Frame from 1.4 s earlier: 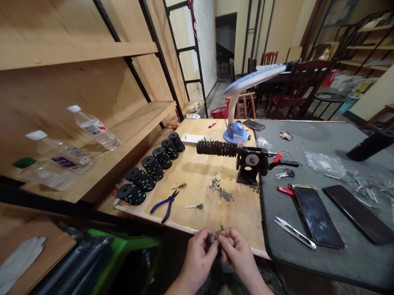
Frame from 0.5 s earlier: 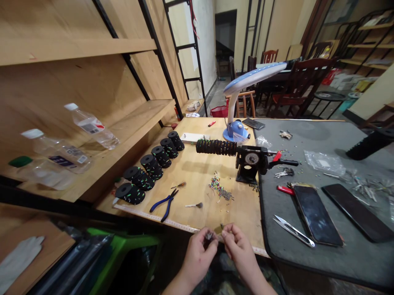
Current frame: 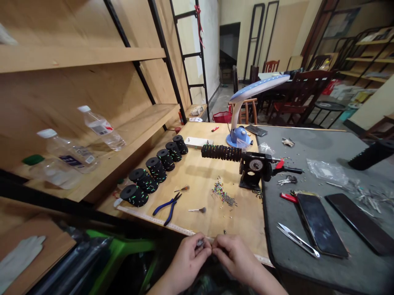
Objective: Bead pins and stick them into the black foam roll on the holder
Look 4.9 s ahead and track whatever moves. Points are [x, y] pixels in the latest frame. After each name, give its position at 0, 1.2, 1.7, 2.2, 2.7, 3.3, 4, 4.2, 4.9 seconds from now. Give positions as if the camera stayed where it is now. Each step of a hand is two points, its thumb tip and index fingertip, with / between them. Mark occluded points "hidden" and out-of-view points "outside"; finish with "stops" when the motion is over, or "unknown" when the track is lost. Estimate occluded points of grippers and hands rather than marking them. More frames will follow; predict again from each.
silver thread snips: [299, 241] [299, 241] [299, 241] [299, 241] [299, 241] [291, 234] [244, 248] [243, 247] [275, 232]
small bundle of metal pins: [199, 243] [189, 230] [188, 201] stops
thin beaded pin with line: [212, 244] [205, 241] [219, 235] [221, 230] [222, 230] [229, 241] [233, 244] stops
left hand: [213, 249]/[209, 254] [207, 236]/[203, 239] [191, 204]/[192, 201] [221, 230]/[220, 231] [223, 229]/[222, 235] [228, 235]/[228, 242] [230, 242]/[233, 250] stops
right hand: [215, 248]/[214, 259] [209, 247]/[202, 243] [220, 231]/[220, 239] [220, 232]/[219, 238] [257, 238]/[255, 229] [291, 238]/[292, 240] [250, 247]/[241, 261] [247, 247]/[239, 260] [278, 238]/[278, 237]

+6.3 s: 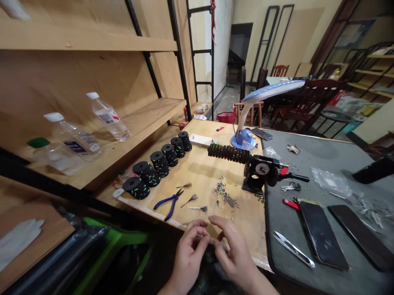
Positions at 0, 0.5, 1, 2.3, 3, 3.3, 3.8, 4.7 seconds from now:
thin beaded pin with line: [210, 238] [195, 234] [188, 235] [184, 228] [186, 228] [185, 227] [189, 230] [202, 236]
left hand: [208, 235]/[209, 240] [192, 230]/[192, 237] [178, 241]/[183, 240] [184, 248]/[186, 234] [183, 251]/[188, 239] [182, 249]/[188, 237] [183, 248]/[188, 230] [181, 251]/[189, 232]
right hand: [219, 242]/[211, 224] [198, 237]/[197, 244] [197, 233]/[195, 238] [189, 228]/[189, 233] [190, 227]/[190, 232] [190, 226]/[190, 231] [197, 228]/[197, 234] [213, 234]/[218, 239]

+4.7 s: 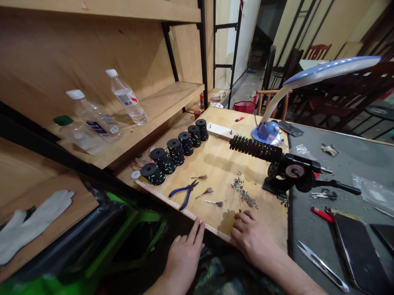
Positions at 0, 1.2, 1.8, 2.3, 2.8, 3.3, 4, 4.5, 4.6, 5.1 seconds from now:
thin beaded pin with line: [217, 232] [216, 232] [216, 230] [217, 230] [227, 236] [216, 235] stops
left hand: [195, 242]/[203, 225] [196, 243]/[203, 224] [197, 247]/[204, 223] [195, 245]/[203, 222] [226, 243]/[232, 242] [212, 234]/[207, 241] [206, 232]/[203, 240] [206, 231]/[203, 239] [206, 231]/[203, 239] [214, 231]/[211, 240]
right hand: [229, 233]/[234, 239] [236, 238]/[234, 244] [234, 236]/[233, 244] [234, 235]/[234, 245] [234, 236]/[231, 240] [235, 239]/[225, 239] [232, 230]/[223, 234] [231, 230]/[228, 237] [232, 230]/[228, 239] [227, 231]/[221, 236]

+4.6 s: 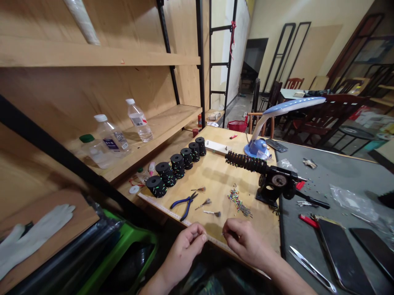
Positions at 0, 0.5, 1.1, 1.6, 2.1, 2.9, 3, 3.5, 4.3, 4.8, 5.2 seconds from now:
thin beaded pin with line: [214, 236] [216, 237] [219, 234] [218, 233] [219, 231] [224, 219] [225, 218] [231, 215] [235, 211] stops
left hand: [207, 233]/[204, 242] [213, 234]/[210, 243] [211, 230]/[208, 240] [214, 233]/[211, 241] [210, 229]/[207, 238] [224, 235]/[226, 215] [233, 228]/[232, 219] [236, 219]/[233, 225] [235, 222]/[238, 221] [237, 223]/[234, 229] [239, 225]/[239, 225]
right hand: [229, 234]/[226, 241] [225, 235]/[220, 241] [233, 234]/[228, 234] [229, 231]/[225, 237] [233, 228]/[229, 232] [225, 222]/[230, 226] [227, 218]/[230, 224] [237, 212]/[232, 217] [239, 207]/[235, 209] stops

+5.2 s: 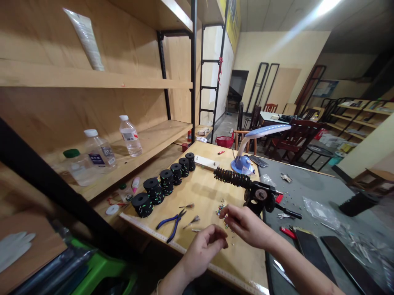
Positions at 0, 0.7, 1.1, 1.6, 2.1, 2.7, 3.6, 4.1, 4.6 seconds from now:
thin beaded pin with line: [223, 226] [222, 228] [222, 223] [221, 227] [221, 220] [222, 226] [219, 228] [214, 230] [210, 233]
left hand: [226, 239]/[226, 238] [221, 238]/[221, 246] [228, 228]/[227, 237] [223, 236]/[224, 244] [229, 227]/[232, 223] [224, 237]/[226, 243] [222, 236]/[217, 246] unknown
right hand: [227, 220]/[222, 220] [227, 221]/[221, 221] [226, 221]/[221, 224] [226, 220]/[220, 220] [223, 219]/[220, 220] [225, 219]/[220, 219] [224, 220]/[216, 219] [300, 213]/[295, 202] [293, 211]/[287, 207]

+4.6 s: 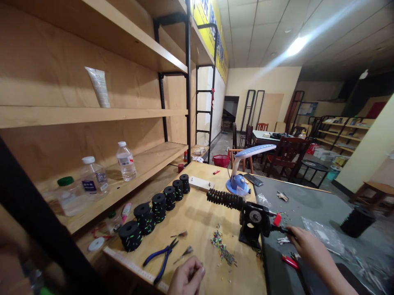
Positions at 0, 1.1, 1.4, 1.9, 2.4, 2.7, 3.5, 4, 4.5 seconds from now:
thin beaded pin with line: [202, 266] [212, 202] [214, 199] [213, 202] [214, 203] [214, 205] [208, 192] [209, 187] [209, 202]
left hand: [206, 262]/[200, 275] [214, 202]/[213, 210] [215, 199]/[214, 204] [215, 202]/[214, 205] [215, 203]/[214, 204] [214, 204]/[214, 208] [210, 191]/[210, 196] [211, 185]/[210, 190] [211, 201]/[210, 207]
right hand: [289, 233]/[284, 230] [278, 227]/[270, 225] [279, 233]/[271, 229] [279, 235]/[271, 230] [279, 235]/[273, 231] [281, 236]/[273, 234] stops

